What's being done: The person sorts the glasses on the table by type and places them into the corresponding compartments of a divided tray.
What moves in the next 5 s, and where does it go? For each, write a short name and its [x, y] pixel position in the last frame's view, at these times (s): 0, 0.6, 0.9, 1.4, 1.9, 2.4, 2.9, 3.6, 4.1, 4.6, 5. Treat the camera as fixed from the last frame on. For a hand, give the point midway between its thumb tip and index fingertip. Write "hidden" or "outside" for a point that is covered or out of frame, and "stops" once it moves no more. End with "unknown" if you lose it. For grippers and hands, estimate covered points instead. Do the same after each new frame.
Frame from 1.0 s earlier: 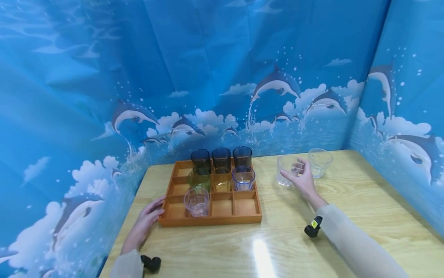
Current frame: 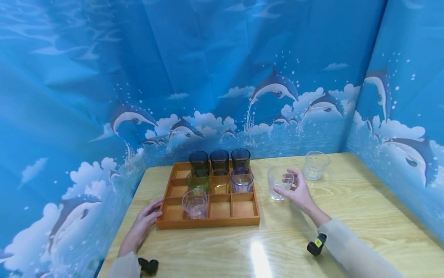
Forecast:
clear drinking glass: [279, 182] [271, 188] [265, 191] [251, 192] [235, 195] [223, 197] [219, 198] [219, 200] stops
right hand: [282, 179] [275, 184] [269, 187] [255, 189] [238, 192] [226, 194] [222, 195] [221, 197] [221, 199] [224, 197] [229, 198]

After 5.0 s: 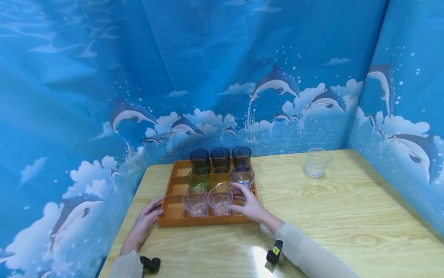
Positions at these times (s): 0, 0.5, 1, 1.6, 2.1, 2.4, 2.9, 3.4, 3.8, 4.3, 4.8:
right hand: [229, 196] [237, 194] [250, 190] [262, 190] [272, 190] [282, 189] [302, 185] [319, 180] [328, 171] [327, 163] [324, 158]

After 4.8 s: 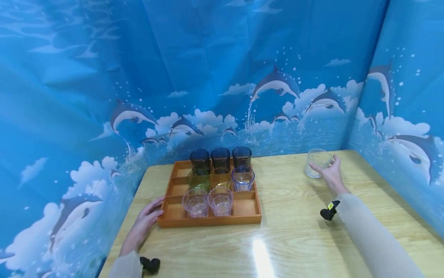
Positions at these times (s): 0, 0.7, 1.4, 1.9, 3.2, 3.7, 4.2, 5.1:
clear drinking glass: [318, 163] [316, 162] [314, 164] [315, 168] [304, 174] [295, 183] [286, 188] [264, 192]
right hand: [324, 159] [320, 157] [317, 158] [318, 162] [307, 171] [297, 180] [288, 186] [266, 191]

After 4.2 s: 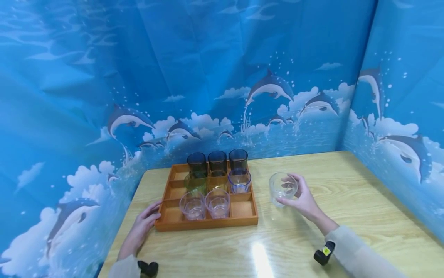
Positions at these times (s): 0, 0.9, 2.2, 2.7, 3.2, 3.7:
clear drinking glass: [282, 189] [260, 193] [244, 199] stops
right hand: [284, 187] [262, 192] [245, 199] stops

